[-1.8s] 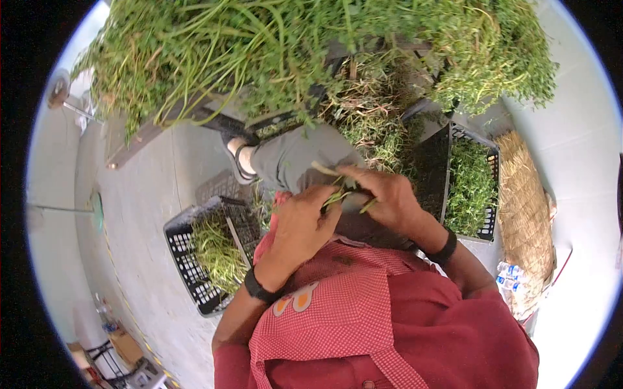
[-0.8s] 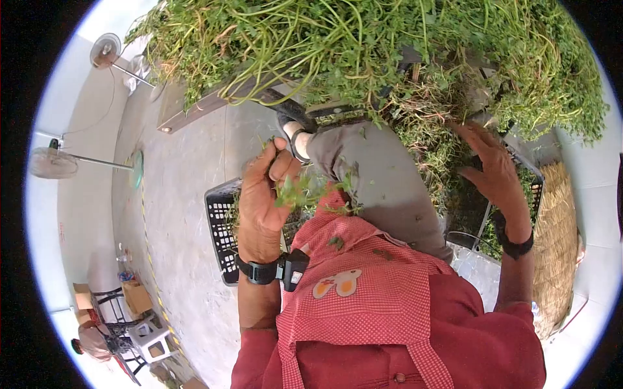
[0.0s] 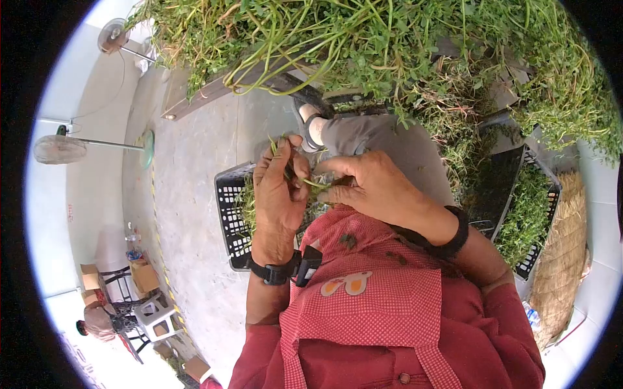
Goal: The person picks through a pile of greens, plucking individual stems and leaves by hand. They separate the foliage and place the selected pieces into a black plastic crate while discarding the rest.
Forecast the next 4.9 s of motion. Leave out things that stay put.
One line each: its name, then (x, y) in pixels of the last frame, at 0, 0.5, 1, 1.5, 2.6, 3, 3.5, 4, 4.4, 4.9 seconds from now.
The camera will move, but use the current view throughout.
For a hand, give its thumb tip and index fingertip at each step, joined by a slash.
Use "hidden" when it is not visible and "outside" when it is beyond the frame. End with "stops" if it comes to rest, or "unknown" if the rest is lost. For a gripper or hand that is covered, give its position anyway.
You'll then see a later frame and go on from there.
branched green plant sprig: (307, 181) (311, 175) (312, 176) (317, 170) (308, 173) (300, 172) (305, 174) (298, 181) (302, 181) (306, 190)
left hand: (282, 141)/(298, 140) (267, 137)/(286, 136) (285, 139)/(303, 140) (286, 138)/(302, 137) (271, 144)/(287, 142) (263, 145)/(280, 143) (273, 146)/(288, 143) (262, 149)/(277, 146) (271, 151)/(283, 148) (264, 154)/(269, 163)
right hand: (321, 195)/(321, 179) (365, 193)/(354, 146) (360, 196)/(340, 148) (348, 175)/(347, 165) (338, 179)/(353, 173) (337, 185)/(331, 142) (344, 183)/(341, 163) (362, 141)/(364, 137) (324, 202)/(328, 184) (397, 144)/(399, 140)

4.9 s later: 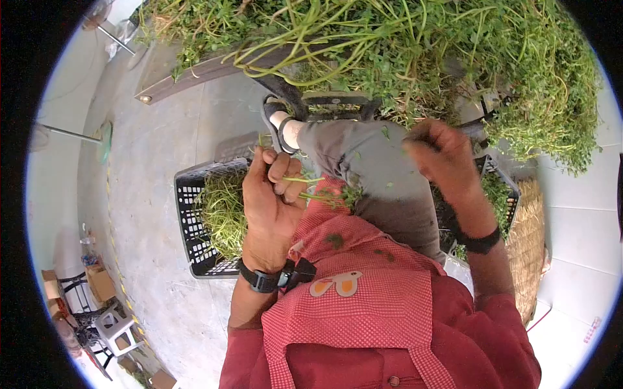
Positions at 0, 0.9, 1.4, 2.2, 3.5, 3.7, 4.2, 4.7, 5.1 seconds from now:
branched green plant sprig: (305, 191) (305, 200) (323, 195) (313, 199) (309, 203) (310, 201) (307, 203) (302, 198) (295, 199)
left hand: (258, 149)/(268, 158) (260, 140)/(261, 163) (281, 133)/(283, 155) (265, 136)/(269, 159) (258, 136)/(261, 169) (261, 137)/(265, 166) (252, 137)/(255, 167) (249, 139)/(253, 167) (234, 138)/(241, 170)
right hand: (404, 150)/(404, 146) (345, 191)/(339, 181) (349, 204)/(343, 188) (361, 177)/(356, 170) (352, 199)/(337, 191) (349, 205)/(336, 202) (349, 186)/(346, 196) (343, 192)/(345, 203) (344, 172)/(344, 186)

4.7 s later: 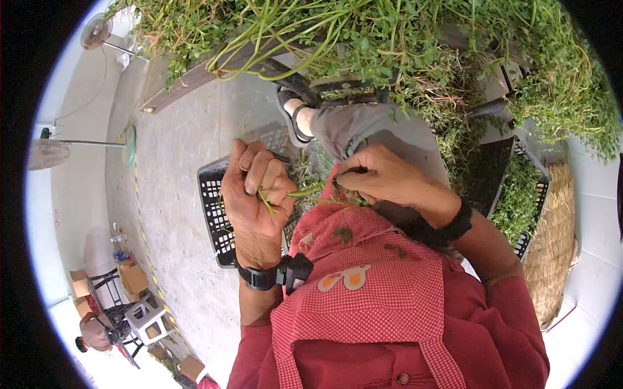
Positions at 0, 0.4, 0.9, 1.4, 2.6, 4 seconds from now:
branched green plant sprig: (295, 194) (282, 196) (277, 172) (270, 157) (308, 169) hidden
left hand: (236, 140)/(239, 167) (218, 142)/(225, 172) (232, 149)/(242, 151) (236, 147)/(250, 140) (297, 166)/(313, 137) (216, 56)/(244, 53)
right hand: (341, 184)/(346, 195) (339, 164)/(343, 177) (325, 210)/(327, 214) (339, 178)/(339, 195) (343, 145)/(336, 155) (499, 159)/(494, 167)

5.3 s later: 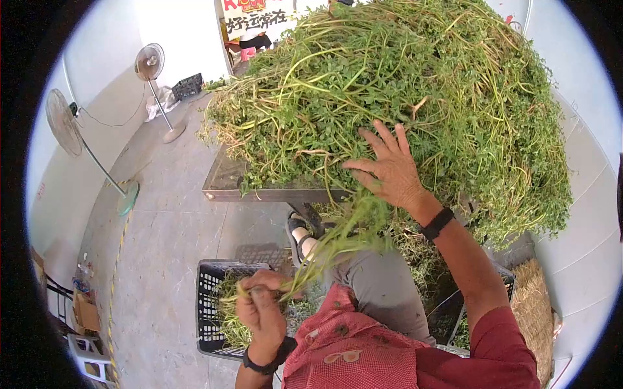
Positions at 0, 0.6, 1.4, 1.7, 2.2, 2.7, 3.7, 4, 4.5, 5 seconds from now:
long-stemmed leafy green plant: (316, 258) (329, 318) (389, 321) (383, 328) (384, 327) (394, 344) (386, 341) (386, 339) (378, 341) (378, 343)
left hand: (258, 285)/(273, 283) (303, 281)/(306, 259) (369, 305)/(370, 283) (361, 310)/(365, 305) (366, 315)/(372, 301) (374, 328)/(380, 321) (383, 328)/(385, 321) (381, 323)/(387, 316) (353, 307)/(357, 314) (378, 314)/(384, 308)
right hand: (358, 173)/(349, 165) (361, 218)/(352, 200) (398, 284)/(384, 278) (393, 294)/(375, 289) (385, 301)/(385, 292) (404, 300)/(388, 309) (394, 302)/(390, 304) (392, 302)/(389, 301) (412, 292)/(380, 290) (384, 308)/(363, 301)

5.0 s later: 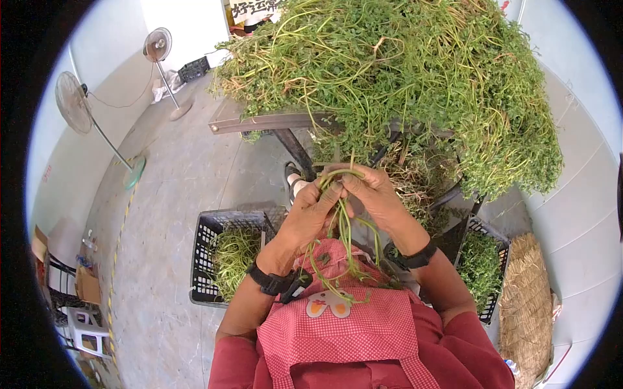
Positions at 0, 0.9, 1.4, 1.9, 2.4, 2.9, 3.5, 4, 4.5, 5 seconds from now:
long-stemmed leafy green plant: (344, 224) (322, 224) (328, 229) (329, 213) (334, 205) (327, 209) (338, 215) (331, 202) (324, 215) (322, 202)
left hand: (339, 182)/(348, 187) (303, 172)/(309, 182) (300, 154)/(311, 172) (292, 159)/(305, 175) (299, 171)/(318, 171) (294, 176)/(313, 177) (306, 181)/(322, 186) (304, 180)/(323, 187) (283, 180)/(299, 186) (274, 177)/(289, 179)
right hand: (344, 177)/(328, 176) (384, 176)/(382, 154) (316, 212)/(311, 200) (315, 222)/(315, 221) (329, 212)/(331, 197) (342, 208)/(337, 192) (353, 190)/(350, 191) (330, 222)/(329, 209) (390, 183)/(382, 196) (340, 255)/(333, 248)

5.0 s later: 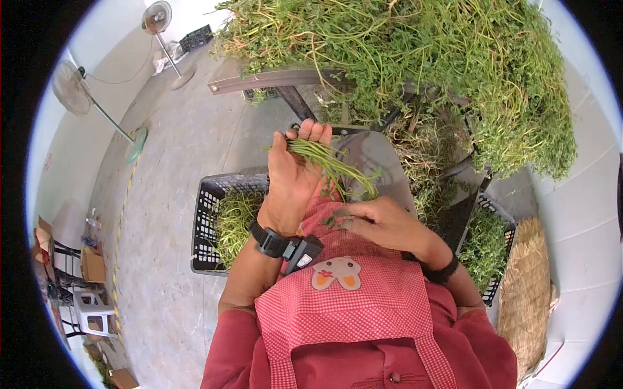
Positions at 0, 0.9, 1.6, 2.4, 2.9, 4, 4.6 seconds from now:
long-stemmed leafy green plant: (329, 162) (339, 175) (317, 161) (321, 170) (322, 172) (330, 197) (331, 189)
left hand: (276, 135)/(293, 136) (282, 133)/(286, 146) (244, 129)/(251, 145) (250, 126)/(260, 144) (251, 121)/(267, 144) (265, 123)/(273, 153) (276, 125)/(284, 154)
right hand: (347, 221)/(339, 213) (342, 192)/(338, 180) (383, 177)/(375, 184) (346, 201)/(355, 197) (360, 211)/(365, 214) (387, 157)/(384, 160) (344, 201)/(340, 184)

